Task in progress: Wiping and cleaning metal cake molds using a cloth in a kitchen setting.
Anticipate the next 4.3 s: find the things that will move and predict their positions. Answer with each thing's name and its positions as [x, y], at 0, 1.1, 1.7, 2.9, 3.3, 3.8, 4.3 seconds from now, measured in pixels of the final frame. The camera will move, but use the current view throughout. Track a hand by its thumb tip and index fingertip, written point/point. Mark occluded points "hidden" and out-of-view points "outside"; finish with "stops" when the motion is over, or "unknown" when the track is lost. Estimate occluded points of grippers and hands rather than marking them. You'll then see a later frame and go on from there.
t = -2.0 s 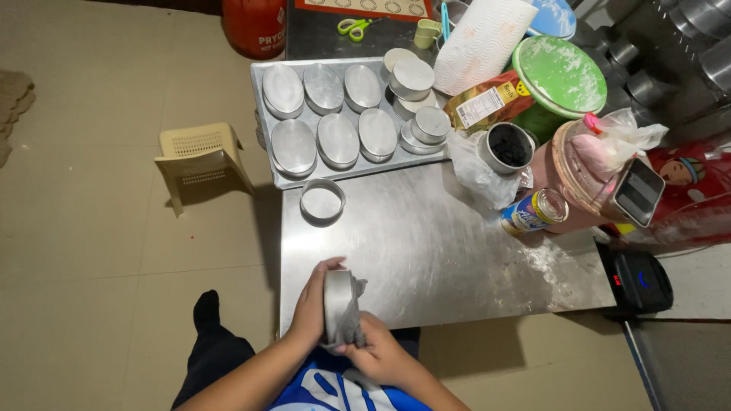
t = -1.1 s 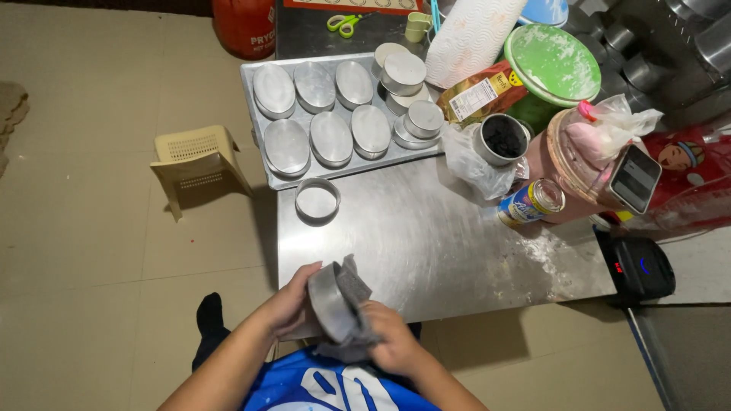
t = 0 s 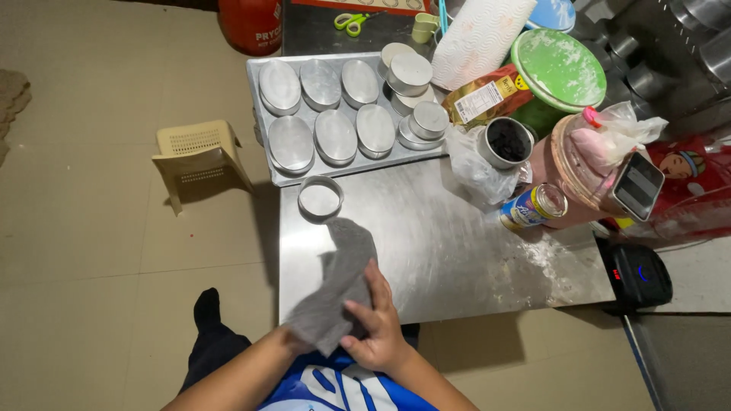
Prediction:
larger round metal cake mold: hidden hidden [364, 294] [387, 311] [376, 306] [379, 305] [362, 303]
gray cloth: [335, 291] [345, 308] [384, 324] [402, 321] [394, 289] [375, 293] [363, 344]
left hand: [332, 304]/[352, 289] [374, 376]/[373, 344] [364, 321]/[380, 281] [367, 318]/[372, 309] [371, 316]/[383, 318] [384, 355]/[388, 323] [364, 308]/[370, 328]
right hand: [344, 344]/[346, 300] [369, 322]/[357, 295] [396, 273]/[382, 277] [426, 277]/[413, 273] [403, 296]/[391, 282] [389, 323]/[393, 269] [398, 303]/[377, 305]

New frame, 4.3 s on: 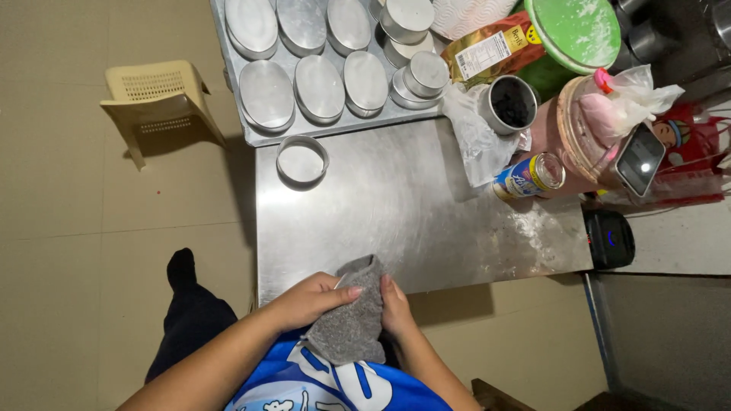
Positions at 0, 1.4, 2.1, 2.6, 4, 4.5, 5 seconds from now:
larger round metal cake mold: [352, 280] [353, 290] [325, 270] [364, 296] [347, 244] stops
gray cloth: [352, 317] [365, 323] [332, 296] [398, 285] [409, 245] stops
left hand: [356, 291]/[361, 310] [335, 331]/[358, 252] [318, 260]/[323, 229] [359, 327]/[356, 285] [335, 281]/[347, 247] stops
right hand: [389, 277]/[367, 277] [378, 302]/[362, 293] [335, 336]/[329, 310] [406, 280]/[398, 264] [408, 255]/[409, 248] stops

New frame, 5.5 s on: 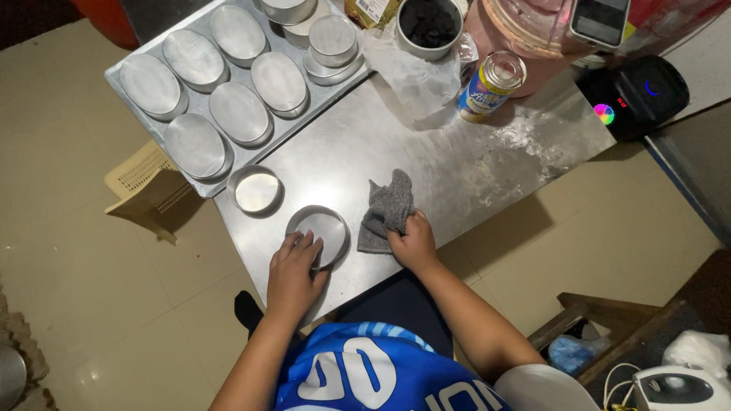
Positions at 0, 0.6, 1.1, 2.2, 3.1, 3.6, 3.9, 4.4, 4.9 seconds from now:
larger round metal cake mold: [316, 237] [317, 238] [321, 241] [261, 59] [335, 133] [343, 156] stops
small round metal cake mold: [255, 190] [255, 190] [255, 190] [255, 190] [255, 190] [251, 187] [299, 229] [317, 254] [309, 260]
gray cloth: [386, 211] [385, 212] [384, 215] [380, 212] [377, 212] [379, 212] [383, 211] [295, 321] [302, 317]
left hand: [324, 274]/[320, 240] [325, 274]/[320, 241] [329, 273]/[331, 252] [249, 59]/[246, 58] [326, 152]/[335, 134] [293, 204]/[274, 170] [297, 250]/[299, 248] [320, 301]/[318, 263] [327, 302]/[324, 273]
right hand: [388, 225]/[390, 220] [387, 226]/[388, 222] [387, 228]/[388, 223] [382, 233]/[390, 227] [377, 231]/[385, 224] [380, 228]/[384, 219] [382, 225]/[387, 218] [324, 310]/[303, 285] [319, 278]/[310, 271]

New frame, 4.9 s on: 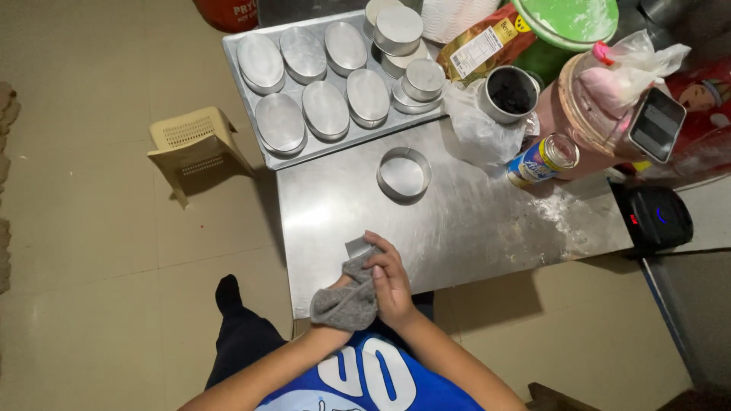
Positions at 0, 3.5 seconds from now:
small round metal cake mold: [361, 252] [361, 276]
gray cloth: [346, 300] [390, 266]
left hand: [371, 294]/[375, 267] [364, 305]/[352, 257]
right hand: [376, 268]/[366, 261] [387, 273]/[381, 266]

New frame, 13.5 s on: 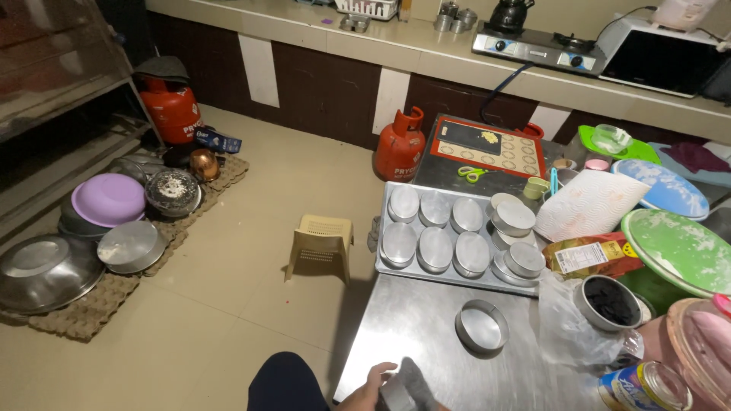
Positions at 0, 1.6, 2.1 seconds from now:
small round metal cake mold: [395, 394] hidden outside
left hand: [399, 404]/[392, 367] [396, 387]/[414, 383] unknown

